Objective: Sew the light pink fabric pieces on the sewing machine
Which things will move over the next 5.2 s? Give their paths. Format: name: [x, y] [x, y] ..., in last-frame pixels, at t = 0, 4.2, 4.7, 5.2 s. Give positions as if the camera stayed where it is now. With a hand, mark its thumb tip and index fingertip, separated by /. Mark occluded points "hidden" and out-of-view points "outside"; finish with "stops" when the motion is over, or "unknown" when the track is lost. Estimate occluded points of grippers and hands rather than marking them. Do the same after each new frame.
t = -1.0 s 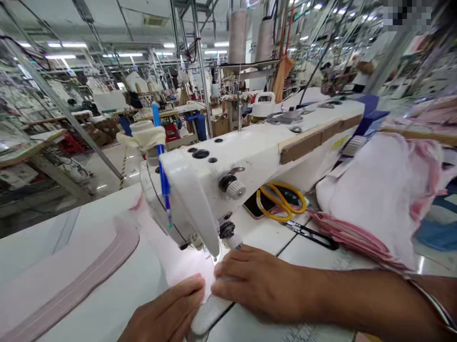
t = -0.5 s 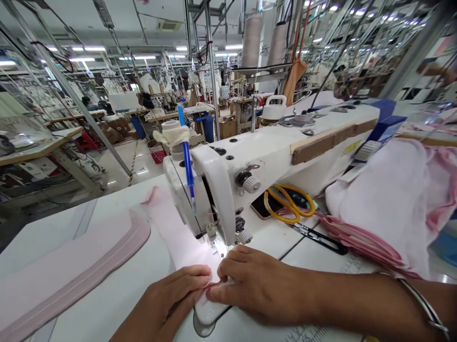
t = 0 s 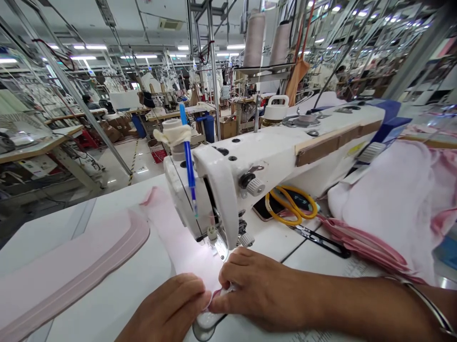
light pink fabric piece with darker trim: [187, 251] [176, 238] [178, 240] [180, 237]
right hand: [230, 306]/[209, 308] [232, 282]/[218, 269] [235, 277]/[225, 271] [234, 273]/[220, 261]

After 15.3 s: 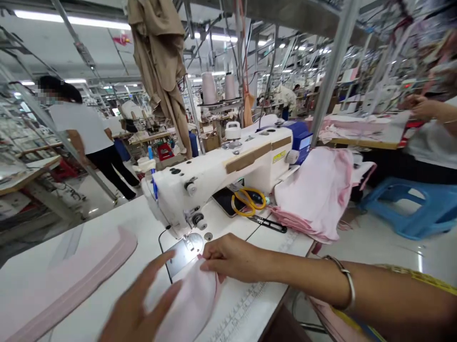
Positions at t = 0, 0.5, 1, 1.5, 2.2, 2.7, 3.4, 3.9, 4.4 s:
light pink fabric piece with darker trim: [187, 306] [167, 315] [172, 298] [175, 293] [180, 287] [179, 287] [176, 287] [181, 276] [180, 269]
left hand: [182, 278]/[178, 258] [175, 271]/[174, 282] [189, 267]/[176, 282] [186, 267]/[181, 280] [186, 268]/[182, 274] [191, 266]/[186, 266] [183, 264]/[174, 277] unknown
right hand: [198, 273]/[204, 276] [213, 283]/[194, 289] [205, 282]/[197, 284] [206, 280]/[205, 283] [207, 281]/[204, 282] [202, 270]/[194, 273] [203, 278]/[201, 278] [202, 269]/[197, 272] [204, 253]/[198, 263]

